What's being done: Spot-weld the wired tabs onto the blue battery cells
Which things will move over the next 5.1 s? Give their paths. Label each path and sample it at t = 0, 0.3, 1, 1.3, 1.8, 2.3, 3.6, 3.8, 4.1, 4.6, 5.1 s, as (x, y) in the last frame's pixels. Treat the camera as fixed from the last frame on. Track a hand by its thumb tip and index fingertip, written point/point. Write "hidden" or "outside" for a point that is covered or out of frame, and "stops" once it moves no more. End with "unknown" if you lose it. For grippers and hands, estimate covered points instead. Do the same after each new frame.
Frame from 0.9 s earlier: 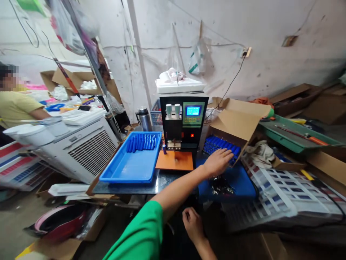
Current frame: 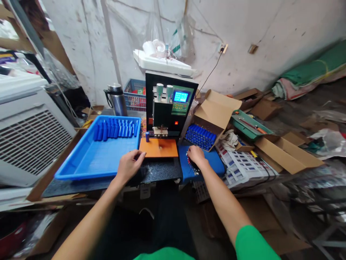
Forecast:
blue battery cell: (147, 136) (147, 136) (147, 136) (147, 136) (147, 136) (147, 136) (158, 146) stops
thin wire with metal tab: hidden hidden (193, 145) (183, 149) (173, 158) (170, 158) (168, 148) (165, 147) (163, 144) hidden hidden
left hand: (145, 153)/(143, 157) (144, 155)/(143, 159) (145, 153)/(144, 155) (170, 160)/(169, 155) (167, 159)/(166, 157) (165, 158)/(164, 160) (162, 148)/(162, 146) stops
right hand: (190, 151)/(189, 152) (188, 153)/(188, 151) (196, 139)/(197, 141) (188, 144)/(189, 146) (178, 148)/(178, 151) (174, 149)/(175, 152) (171, 146)/(170, 148) (168, 142)/(168, 145) (164, 140)/(163, 143) stops

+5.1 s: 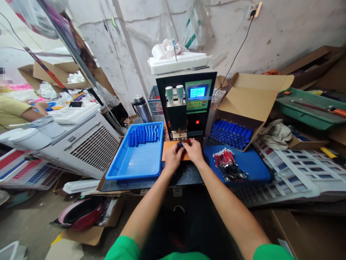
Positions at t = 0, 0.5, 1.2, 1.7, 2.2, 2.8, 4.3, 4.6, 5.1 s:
left hand: (183, 147)/(183, 144) (183, 147)/(183, 143) (182, 149)/(184, 146) (186, 159)/(185, 155) (185, 160)/(183, 152) (180, 157)/(181, 155) (184, 154)/(185, 146) (185, 148)/(184, 146) (183, 147)/(183, 142)

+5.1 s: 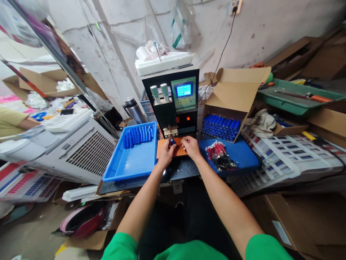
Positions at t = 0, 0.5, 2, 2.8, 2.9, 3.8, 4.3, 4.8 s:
blue battery cell: (172, 142) (172, 142) (172, 142) (172, 142) (173, 143) (186, 143) hidden hidden
thin wire with metal tab: (180, 144) (180, 144) hidden hidden hidden (189, 146) hidden hidden
left hand: (175, 144)/(175, 140) (175, 144)/(175, 140) (174, 145)/(174, 139) (174, 145)/(174, 139) (175, 145)/(175, 140) (182, 144)/(184, 141) (180, 145)/(179, 145) (180, 146)/(179, 145)
right hand: (180, 139)/(182, 142) (180, 139)/(182, 142) (174, 139)/(176, 141) (175, 139)/(176, 141) (175, 140)/(177, 141) (183, 142)/(181, 143) (234, 126)/(235, 121) (236, 125)/(238, 122)

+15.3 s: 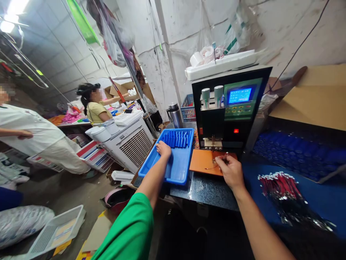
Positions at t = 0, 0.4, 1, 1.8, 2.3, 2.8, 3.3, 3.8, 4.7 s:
thin wire with metal tab: (212, 167) (217, 163) (217, 161) (218, 158) (218, 160) (220, 160) (224, 156) (220, 151) hidden
blue battery cell: hidden hidden (196, 140) (199, 143) (199, 148) (199, 150) (212, 152) stops
right hand: (216, 156)/(217, 160) (217, 156)/(217, 159) (218, 155)/(217, 158) (220, 154)/(219, 158) (220, 154)/(219, 158) (222, 154)/(222, 158) (225, 151)/(225, 154) (221, 147)/(219, 150) (219, 147)/(218, 151)

